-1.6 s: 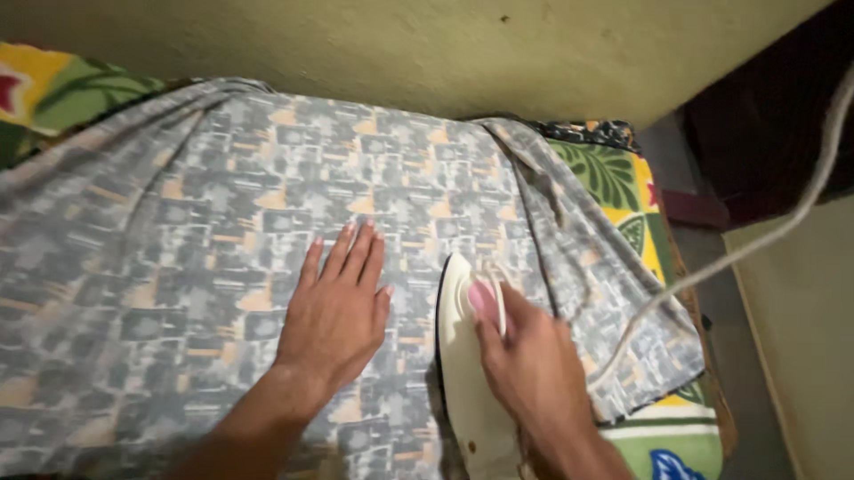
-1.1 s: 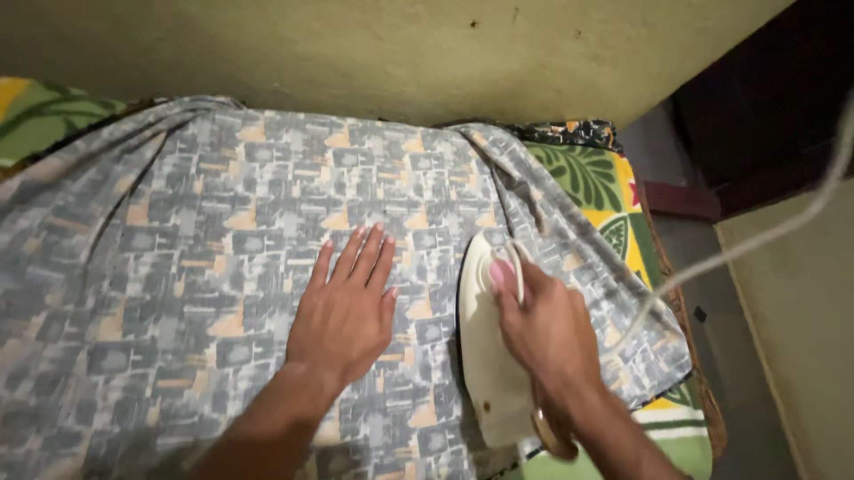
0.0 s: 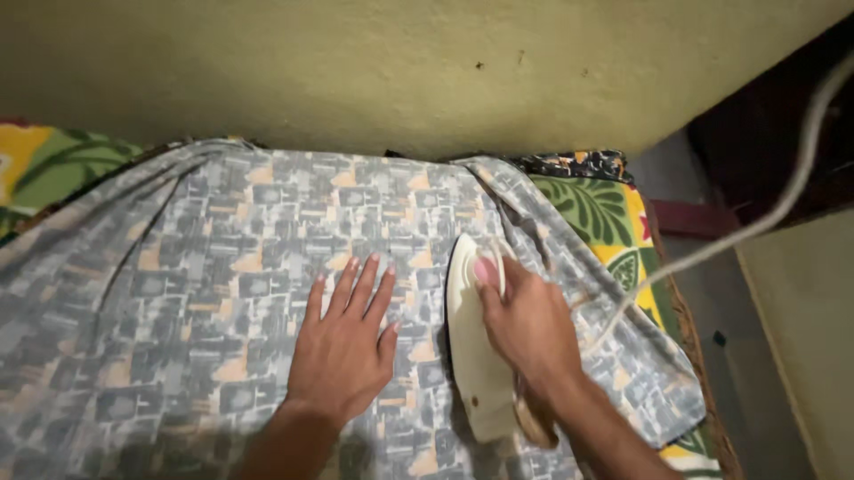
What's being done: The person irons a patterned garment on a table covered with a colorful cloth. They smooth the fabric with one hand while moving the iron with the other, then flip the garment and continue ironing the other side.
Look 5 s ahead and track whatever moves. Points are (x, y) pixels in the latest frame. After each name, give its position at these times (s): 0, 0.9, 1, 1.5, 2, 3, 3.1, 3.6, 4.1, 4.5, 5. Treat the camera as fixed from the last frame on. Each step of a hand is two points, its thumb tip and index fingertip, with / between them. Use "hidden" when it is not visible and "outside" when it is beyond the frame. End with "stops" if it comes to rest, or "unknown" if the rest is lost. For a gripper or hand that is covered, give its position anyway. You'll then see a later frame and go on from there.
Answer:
white electric iron with pink dial: (487, 339) (476, 218) (473, 236) (455, 350) (429, 229) (338, 275) (336, 267) (299, 274) (281, 269) (240, 309) (229, 248)
left hand: (396, 322)/(391, 262) (368, 203)/(357, 157) (367, 203)/(356, 157) (337, 257)/(324, 205) (311, 218)/(291, 166) (232, 241)/(218, 183) (228, 240)/(213, 180) (220, 249)/(197, 186) (159, 244)/(157, 196) (109, 246)/(107, 191) (86, 246)/(119, 189)
right hand: (481, 265)/(498, 280) (468, 147)/(483, 161) (466, 161)/(482, 180) (449, 284)/(464, 281) (418, 155)/(434, 167) (322, 203)/(351, 218) (326, 190)/(353, 214) (287, 187)/(320, 219) (265, 182)/(301, 216) (225, 225)/(267, 241) (210, 155)/(246, 187)

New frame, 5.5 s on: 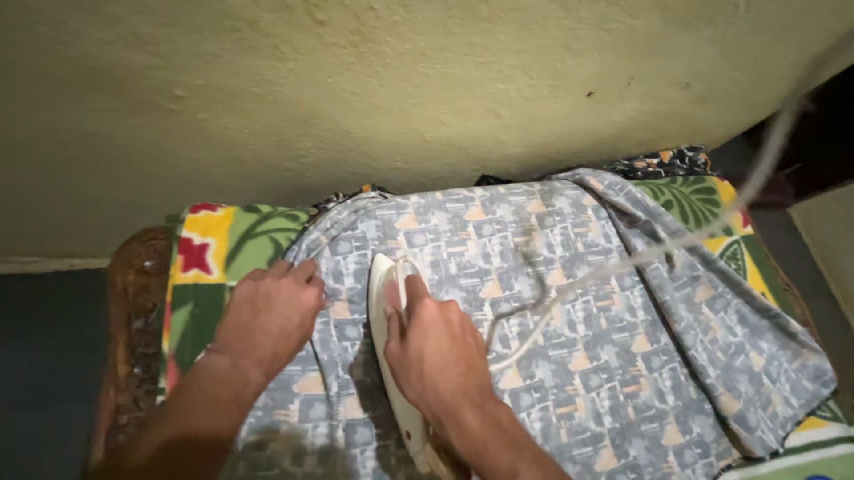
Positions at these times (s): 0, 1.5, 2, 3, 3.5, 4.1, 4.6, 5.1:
white electric iron with pink dial: (411, 363) (407, 407) (417, 462) outside outside outside outside outside
left hand: (322, 305)/(306, 299) outside/(322, 452) outside outside/(268, 471) outside/(254, 467) outside/(362, 433) (452, 444)/(434, 378) (443, 453)/(431, 382)
right hand: (388, 305)/(409, 298) (385, 333)/(407, 337) (389, 384)/(413, 386) (351, 439)/(382, 427) outside outside/(492, 469) (533, 416)/(543, 392) outside/(574, 424)

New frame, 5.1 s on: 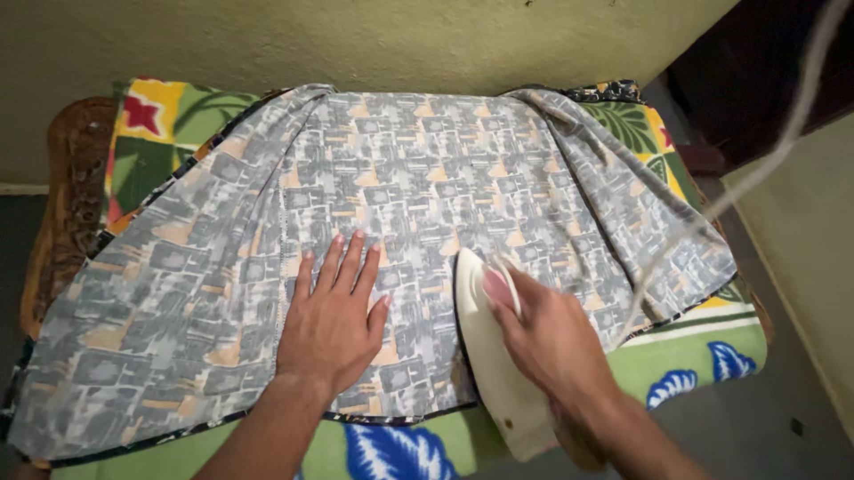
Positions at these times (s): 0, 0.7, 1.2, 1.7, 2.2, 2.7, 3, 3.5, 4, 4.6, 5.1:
white electric iron with pink dial: (510, 352) (536, 287) (527, 272) (557, 270) (561, 267) (567, 239) (531, 215) (492, 271) (499, 365) (353, 379) (575, 347)
left hand: (385, 299)/(375, 241) (294, 419)/(294, 383) (279, 421)/(270, 403) (493, 409)/(481, 399) (527, 407)/(511, 389) (543, 396)/(535, 379) (510, 385)/(498, 379) (363, 296)/(347, 236) (337, 345)/(337, 286) (212, 388)/(203, 324) (398, 351)/(404, 297)
right hand: (493, 299)/(500, 263) (517, 249)/(520, 221) (510, 252)/(500, 230) (541, 251)/(533, 217) (545, 253)/(530, 219) (551, 227)/(537, 193) (509, 201)/(493, 170) (485, 266)/(445, 243) (501, 393)/(448, 359) (321, 397)/(288, 357) (564, 365)/(517, 322)

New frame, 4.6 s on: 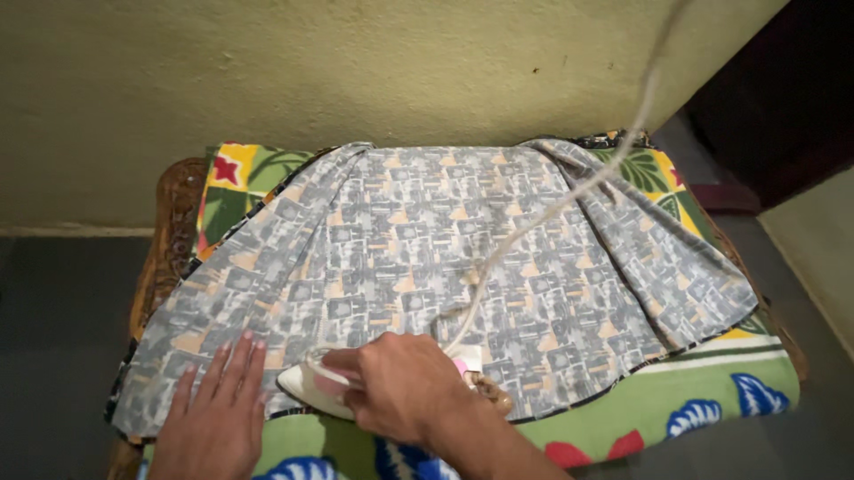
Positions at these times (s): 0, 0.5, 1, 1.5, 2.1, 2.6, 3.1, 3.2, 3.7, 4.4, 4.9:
white electric iron with pink dial: (380, 384) (582, 365) (644, 346) (534, 264) (483, 323) (409, 313) (539, 346) (546, 348) (481, 343) (569, 342) (565, 297)
left hand: (262, 397)/(259, 340) (421, 367)/(426, 318) (404, 355)/(388, 301) (385, 369)/(371, 315) (343, 384)/(332, 329) (333, 401)/(309, 345) stops
right hand: (353, 397)/(327, 363) (571, 382)/(526, 342) (617, 344)/(588, 308) (511, 242)/(500, 219) (462, 328)/(442, 296) (380, 317)/(364, 294) (518, 348)/(490, 314) (530, 349)/(503, 313) (444, 343)/(428, 317) (547, 336)/(531, 305) (533, 240)/(552, 242)

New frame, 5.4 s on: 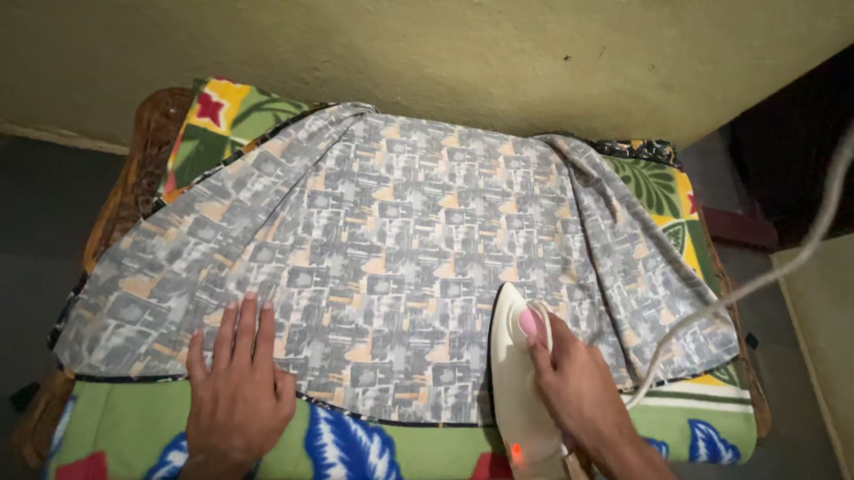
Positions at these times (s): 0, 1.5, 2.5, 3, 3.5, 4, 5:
white electric iron with pink dial: (536, 384) (527, 332) (563, 310) (563, 284) (571, 281) (601, 365) (516, 309)
left hand: (274, 367)/(262, 308) (349, 328)/(348, 277) (456, 267)/(453, 223) (455, 267)/(453, 223) (452, 280)/(450, 235) (524, 356)/(518, 306) (413, 285)/(409, 240)
right hand: (531, 327)/(542, 312) (521, 277)/(532, 271) (555, 260)/(562, 250) (557, 231)/(567, 227) (564, 227)/(572, 227) (596, 319)/(606, 295) (510, 255)/(517, 247)

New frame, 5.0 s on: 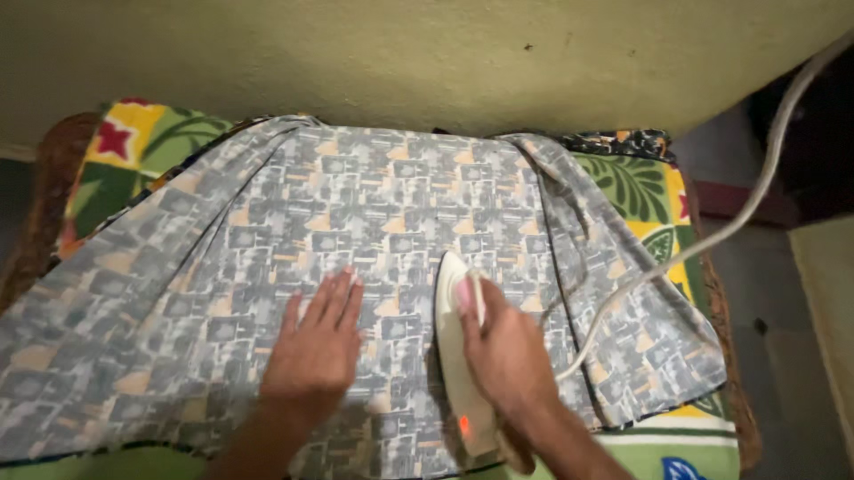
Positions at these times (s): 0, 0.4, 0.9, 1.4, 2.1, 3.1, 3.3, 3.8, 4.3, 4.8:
white electric iron with pink dial: (472, 357) (448, 307) (441, 289) (397, 367) (323, 323) (242, 358) (241, 366) (279, 284) (242, 351) (358, 240)
left hand: (362, 328)/(357, 277) (335, 313)/(332, 256) (334, 300)/(331, 242) (315, 295)/(321, 247) (243, 289)/(256, 245) (197, 297)/(219, 241) (201, 293)/(218, 244) (199, 293)/(222, 241) (197, 292)/(220, 240) (196, 284)/(220, 233)
right hand: (464, 298)/(478, 281) (442, 252)/(460, 240) (434, 220)/(454, 235) (397, 296)/(417, 294) (323, 245)/(350, 265) (236, 278)/(279, 273) (236, 307)/(284, 282) (264, 210)/(306, 221) (235, 289)/(282, 268) (338, 173)/(372, 171)

